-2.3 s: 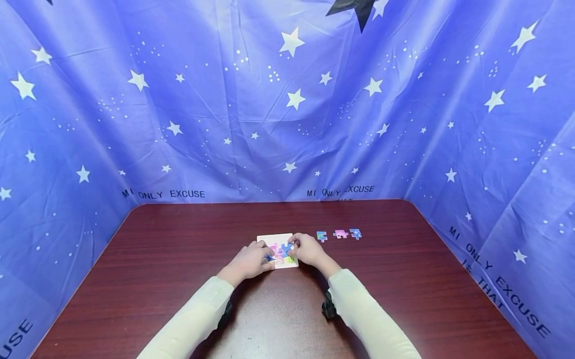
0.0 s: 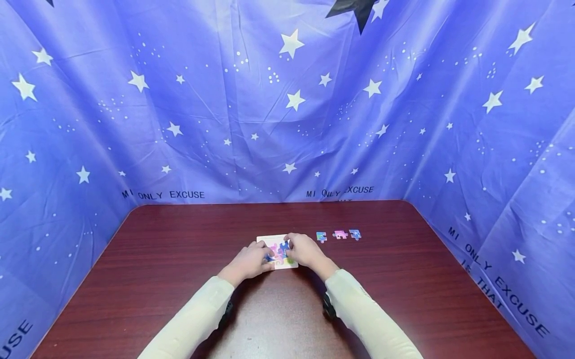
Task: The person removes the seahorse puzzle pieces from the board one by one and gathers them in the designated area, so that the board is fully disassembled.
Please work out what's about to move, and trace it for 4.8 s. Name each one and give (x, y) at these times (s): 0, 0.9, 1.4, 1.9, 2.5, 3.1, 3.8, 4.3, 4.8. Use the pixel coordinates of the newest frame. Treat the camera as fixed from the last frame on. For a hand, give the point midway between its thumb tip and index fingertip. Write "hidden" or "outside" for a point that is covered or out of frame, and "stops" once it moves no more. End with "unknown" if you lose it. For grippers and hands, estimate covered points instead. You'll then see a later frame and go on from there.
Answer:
blue puzzle piece with pink tab: (284, 248) (285, 248) (289, 247) (294, 246) (302, 246) (307, 247) (313, 246) (319, 246) (324, 246)
right hand: (289, 247) (290, 247) (294, 247) (300, 246) (308, 248) (312, 248) (319, 247) (324, 247) (331, 246)

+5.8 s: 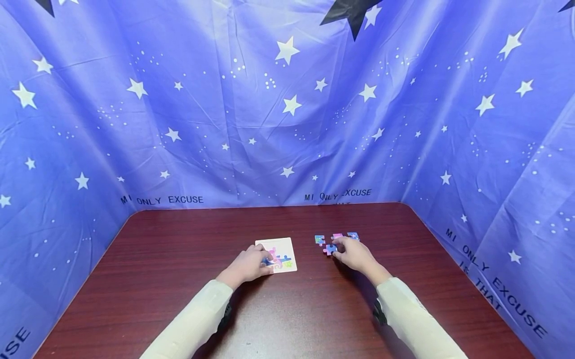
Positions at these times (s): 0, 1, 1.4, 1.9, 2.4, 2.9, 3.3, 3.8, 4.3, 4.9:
blue puzzle piece with pink tab: (331, 249) (339, 249) (343, 248) (347, 248) (350, 248) (354, 249) stops
right hand: (338, 250) (347, 249) (349, 249) (354, 249) (358, 249) (362, 249) stops

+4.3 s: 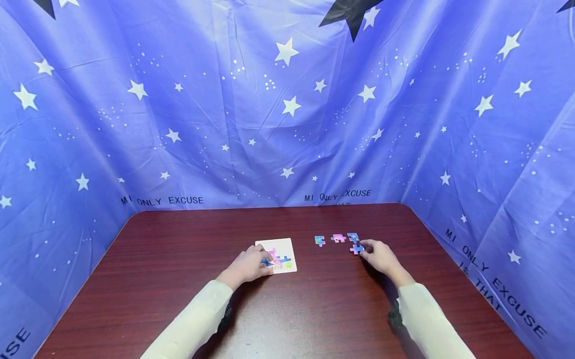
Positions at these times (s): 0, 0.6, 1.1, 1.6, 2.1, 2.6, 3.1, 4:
right hand: (366, 250) (365, 250) (365, 249) (365, 249) (365, 249) (365, 248) (357, 247) (331, 249)

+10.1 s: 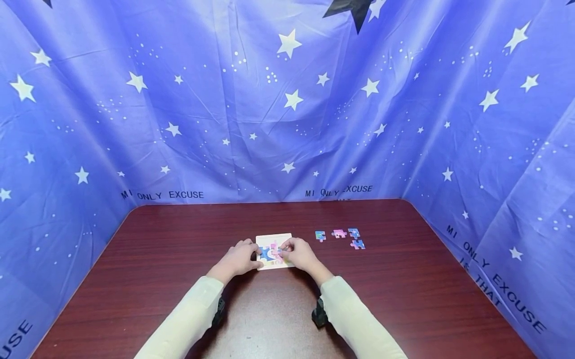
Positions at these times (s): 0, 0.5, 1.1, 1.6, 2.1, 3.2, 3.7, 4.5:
pink puzzle piece: (275, 249) (276, 249) (279, 249) (284, 248) (291, 249) (306, 247) (313, 247) (325, 247)
right hand: (285, 253) (286, 252) (289, 252) (295, 252) (300, 252) (314, 252) (322, 252) (334, 252)

